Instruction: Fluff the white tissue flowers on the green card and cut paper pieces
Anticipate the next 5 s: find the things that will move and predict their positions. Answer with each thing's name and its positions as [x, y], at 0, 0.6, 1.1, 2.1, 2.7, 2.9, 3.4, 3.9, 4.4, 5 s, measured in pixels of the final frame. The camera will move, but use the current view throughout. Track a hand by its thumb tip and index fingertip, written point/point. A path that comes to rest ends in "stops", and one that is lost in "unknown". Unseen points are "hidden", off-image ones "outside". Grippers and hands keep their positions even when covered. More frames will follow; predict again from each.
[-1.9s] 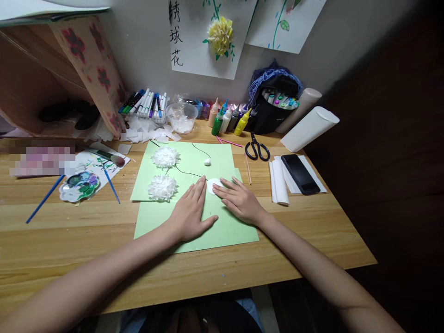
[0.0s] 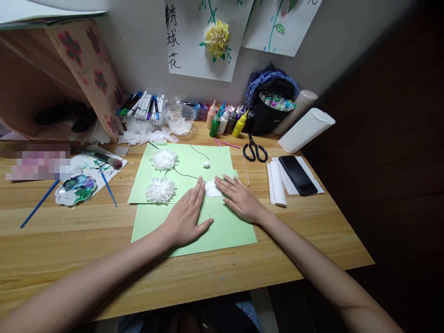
right hand: [222, 200]/[212, 183] [222, 198]/[214, 179] [209, 198]/[204, 180] [208, 203]/[200, 183] [214, 201]/[204, 188] [218, 205]/[206, 193] [222, 203]/[212, 193] [224, 202]/[213, 194] [228, 196]/[218, 191] [227, 194]/[217, 184]

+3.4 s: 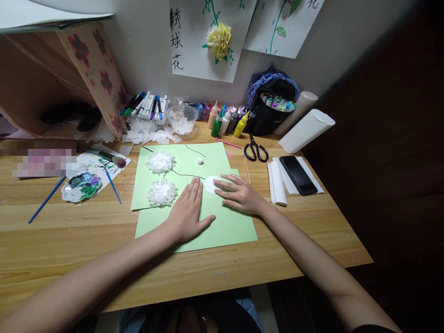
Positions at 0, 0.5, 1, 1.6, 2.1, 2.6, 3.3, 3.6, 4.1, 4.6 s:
right hand: [223, 201]/[214, 192] [226, 201]/[215, 193] [230, 195]/[219, 190] [228, 193]/[219, 183] [226, 192]/[218, 178] [220, 192]/[212, 178] [228, 186]/[218, 182] [222, 196]/[215, 182] [220, 196]/[220, 174] [217, 198]/[219, 175]

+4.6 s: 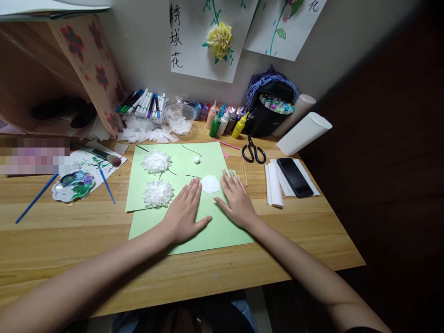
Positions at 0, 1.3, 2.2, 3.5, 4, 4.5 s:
right hand: [214, 199]/[217, 175] [221, 193]/[215, 178] [220, 188]/[213, 177] [218, 191]/[215, 173] [224, 183]/[214, 179] [221, 187]/[215, 177]

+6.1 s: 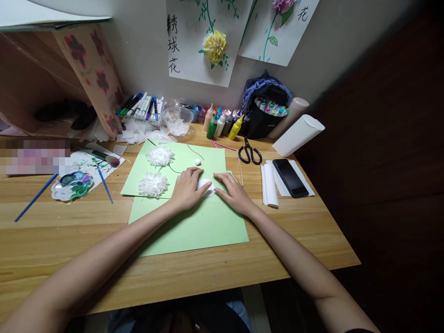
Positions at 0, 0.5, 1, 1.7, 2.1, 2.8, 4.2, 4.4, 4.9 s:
left hand: [209, 184]/[204, 172] [198, 178]/[202, 172] [189, 177]/[198, 172] [185, 177]/[194, 170] [190, 173]/[195, 170] [187, 177]/[194, 170] [194, 179]/[195, 171] stops
right hand: [215, 189]/[212, 176] [213, 191]/[212, 178] [214, 191]/[206, 180] [204, 195]/[197, 182] [209, 192]/[201, 177] [204, 202]/[199, 182] [204, 207]/[195, 191] [207, 204]/[195, 192] [210, 204]/[196, 195]

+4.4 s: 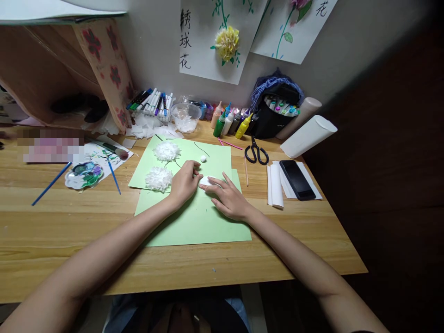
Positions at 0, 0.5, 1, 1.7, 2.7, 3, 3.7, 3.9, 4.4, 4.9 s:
right hand: [211, 200]/[200, 187] [214, 200]/[201, 191] [214, 201]/[202, 192] [224, 196]/[213, 197] [229, 191]/[219, 191] [230, 191]/[219, 191] [222, 188]/[215, 177] [223, 186]/[215, 177] [221, 187]/[212, 176] [215, 189]/[208, 174]

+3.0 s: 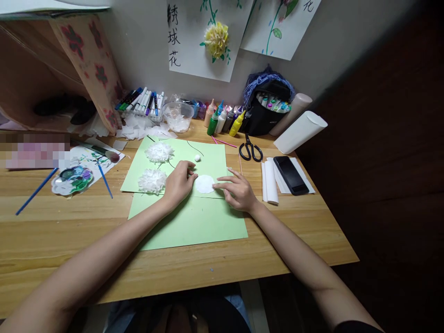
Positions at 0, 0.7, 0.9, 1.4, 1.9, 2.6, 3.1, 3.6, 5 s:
small white ball: [197, 157] [197, 157] [197, 157] [197, 157] [197, 157] [197, 157] [197, 157] [202, 161] [204, 181]
left hand: [194, 174]/[195, 168] [200, 178]/[196, 167] [200, 177]/[196, 167] [201, 173]/[196, 168] [190, 172]/[194, 168] [190, 179]/[199, 168] [187, 182]/[199, 169] [193, 170]/[195, 163] [186, 162]/[192, 163]
right hand: [225, 190]/[214, 190] [217, 187]/[210, 176] [218, 185]/[210, 176] [216, 186]/[207, 175] [210, 188]/[202, 174] [219, 183]/[211, 175] [217, 175]/[211, 166] [198, 162]/[199, 158] [205, 180]/[202, 180]

